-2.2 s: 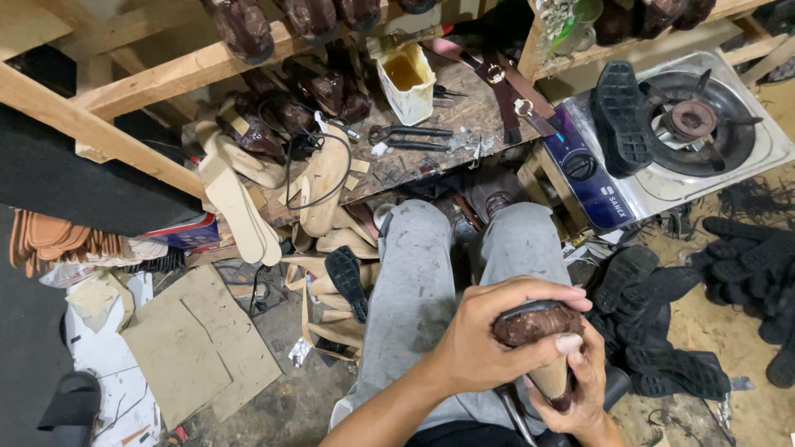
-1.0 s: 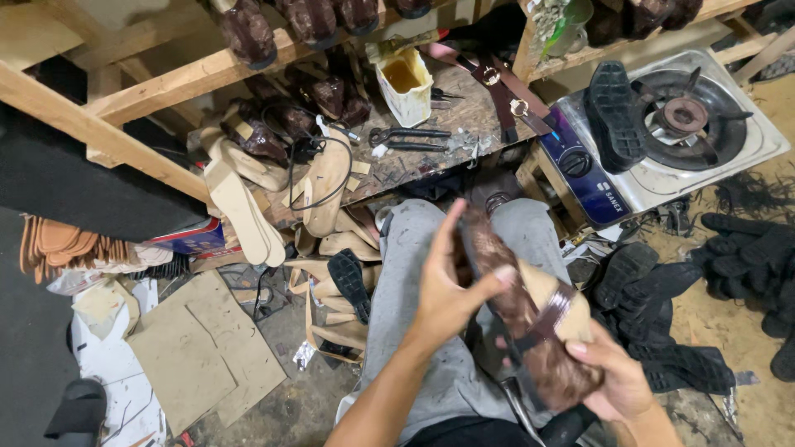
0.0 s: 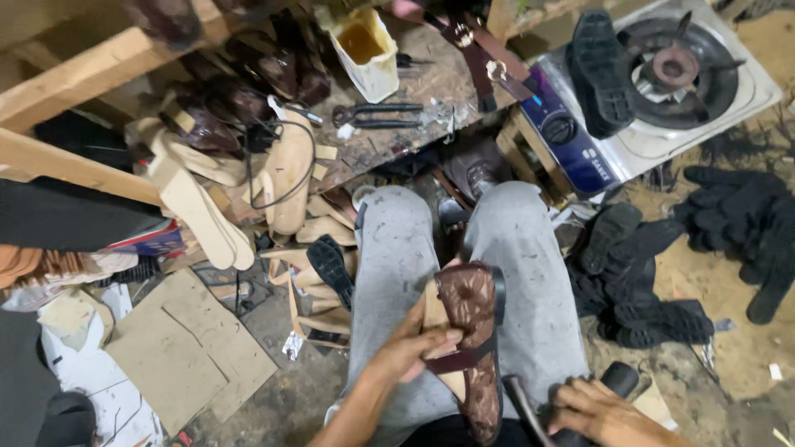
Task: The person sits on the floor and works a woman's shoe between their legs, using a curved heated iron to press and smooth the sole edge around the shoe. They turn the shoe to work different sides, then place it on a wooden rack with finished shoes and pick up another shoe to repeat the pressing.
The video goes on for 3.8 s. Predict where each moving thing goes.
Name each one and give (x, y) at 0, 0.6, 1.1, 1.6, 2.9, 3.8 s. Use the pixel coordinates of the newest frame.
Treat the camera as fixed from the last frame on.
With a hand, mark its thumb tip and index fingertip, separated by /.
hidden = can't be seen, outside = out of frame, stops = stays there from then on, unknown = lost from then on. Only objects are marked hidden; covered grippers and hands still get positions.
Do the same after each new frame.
brown buckled shoe on a wooden last: (468, 345) (457, 318) (451, 308) (448, 280) (462, 300) (465, 299)
curved metal hammer-like iron with black handle: (559, 420) (571, 259) (567, 266) (569, 251) (567, 268) (587, 272)
left hand: (453, 336)/(448, 281) (470, 255)/(472, 253) (471, 254)/(465, 251) (470, 231)/(461, 234) (484, 231)/(478, 235) (488, 239)/(481, 244)
right hand: (574, 436)/(558, 429) (548, 262)/(522, 262) (536, 269)/(519, 271) (529, 256)/(521, 254) (527, 267)/(521, 266) (542, 276)/(537, 268)

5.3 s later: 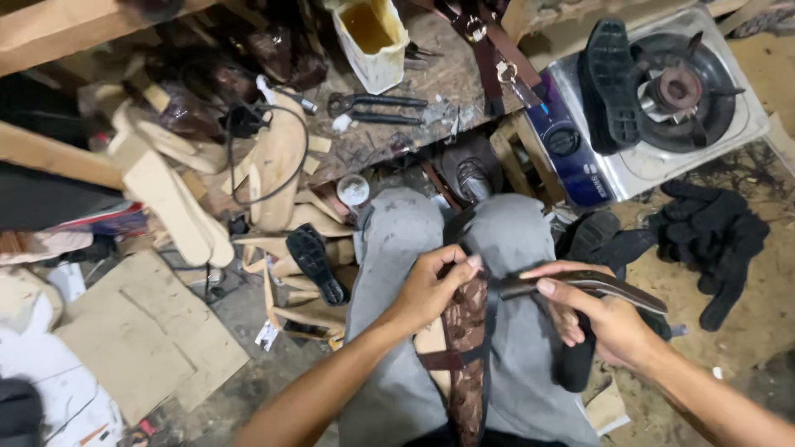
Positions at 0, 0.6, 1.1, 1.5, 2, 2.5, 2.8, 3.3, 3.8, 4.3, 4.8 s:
brown buckled shoe on a wooden last: (460, 345) (499, 343) (502, 325) (495, 313) (462, 341) (454, 318) (456, 313) (457, 309) (454, 316) (471, 348) (534, 309)
curved metal hammer-like iron with black handle: (581, 288) outside (678, 429) (664, 409) (590, 422) (560, 402) (549, 375) (536, 342) (552, 380) outside outside
left hand: (480, 260)/(474, 276) (502, 320)/(487, 329) (517, 326)/(491, 335) (506, 314)/(485, 322) (442, 350)/(414, 314) (459, 354)/(459, 335) (462, 356)/(464, 336) (464, 351)/(462, 335) (463, 351)/(469, 333) (451, 405)/(444, 335) (555, 403)/(506, 275)
right hand: (543, 285)/(521, 278) (596, 353)/(558, 332) (586, 376)/(565, 344) (589, 349)/(558, 325) (573, 401)/(538, 392) (542, 398)/(527, 386) (538, 381)/(527, 371) (509, 356)/(506, 341) (506, 344)/(504, 323) (525, 409)/(509, 373) (555, 359)/(553, 275)

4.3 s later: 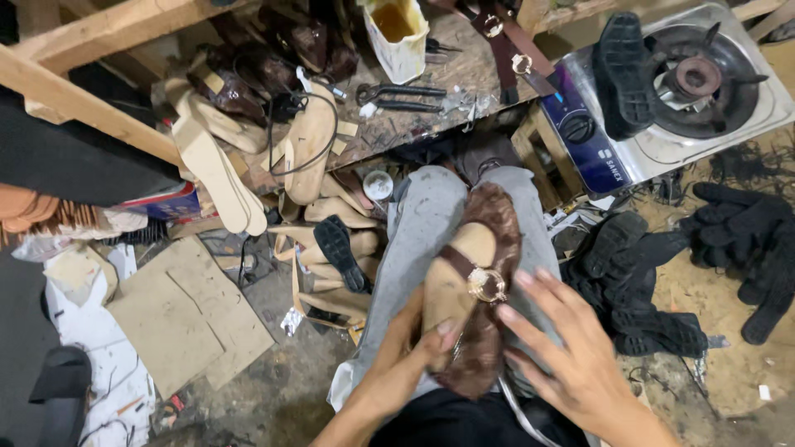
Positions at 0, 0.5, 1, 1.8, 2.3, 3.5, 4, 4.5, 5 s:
brown buckled shoe on a wooden last: (472, 288) (527, 238) (480, 224) (431, 226) (445, 251) (464, 297) (498, 301) (499, 303) (512, 282)
curved metal hammer-like iron with black handle: (527, 420) (527, 420) (527, 420) (589, 272) (571, 298) (593, 361) stops
left hand: (448, 331)/(448, 282) (544, 321)/(500, 204) (513, 264)/(448, 180) (454, 259)/(403, 196) (364, 258)/(415, 230) (399, 203)/(475, 220) (420, 220)/(463, 215) (440, 231)/(453, 208) (463, 270)/(453, 236)
right hand: (526, 358)/(507, 310) (550, 293)/(546, 209) (525, 298)/(533, 233) (530, 308)/(533, 273) (552, 316)/(566, 287) (474, 371)/(493, 307) (551, 336)/(480, 300) (549, 340)/(490, 297) (518, 357)/(547, 290)

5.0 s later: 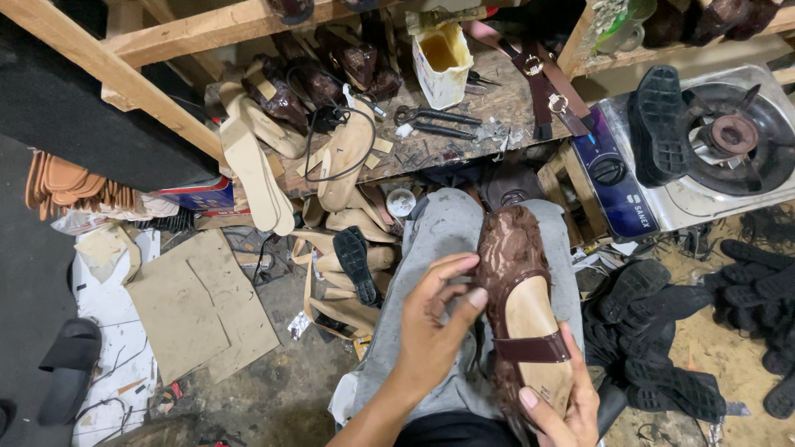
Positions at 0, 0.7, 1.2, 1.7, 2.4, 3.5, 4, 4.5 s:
brown buckled shoe on a wooden last: (527, 317) (501, 305) (513, 307) (429, 268) (396, 240) (399, 245) (535, 236) (353, 181)
left hand: (481, 298)/(475, 263) (478, 300)/(450, 235) (470, 303)/(470, 269) (381, 247)/(446, 235) (354, 234)/(404, 217) (370, 254)/(403, 221) (503, 314)/(464, 240) (387, 240)/(326, 209)
right hand: (526, 394)/(562, 330) (502, 383)/(526, 332) (524, 383)/(549, 314) (551, 334)/(569, 272) (530, 309)/(534, 282) (526, 310)/(531, 279) (568, 269)/(541, 246) (524, 246)/(545, 203)

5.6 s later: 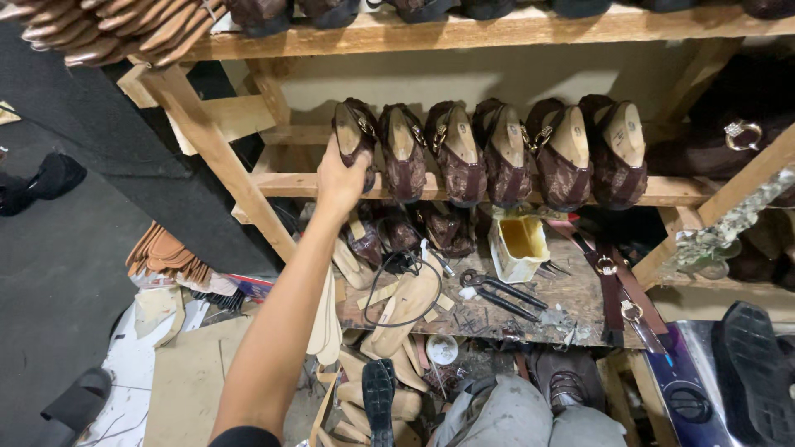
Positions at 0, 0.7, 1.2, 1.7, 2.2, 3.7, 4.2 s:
left hand: (371, 145)/(339, 116) outside/(452, 413) outside/(397, 402) outside/(458, 426) outside/(549, 427) outside/(546, 438) outside
right hand: (544, 416)/(554, 396) outside/(549, 441) outside outside outside/(611, 440) outside outside

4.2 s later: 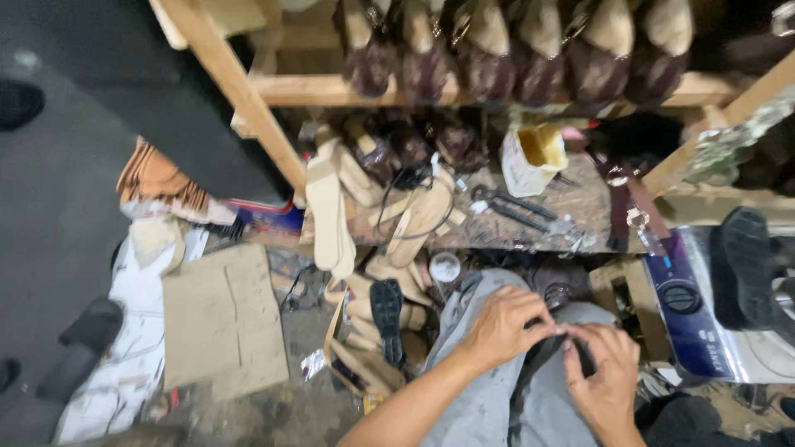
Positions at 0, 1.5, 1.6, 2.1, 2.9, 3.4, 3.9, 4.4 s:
left hand: (555, 332)/(542, 324) (577, 346)/(567, 332) (579, 347)/(566, 336) (580, 344)/(566, 333) (537, 312)/(531, 267) (528, 304)/(523, 296) (511, 304)/(510, 278) (514, 306)/(513, 274)
right hand: (567, 346)/(567, 328) (586, 351)/(590, 345) (587, 351)/(591, 346) (609, 354)/(634, 346) (580, 338)/(595, 327) (609, 343)/(643, 334) (600, 358)/(611, 375) (625, 371)/(664, 355)

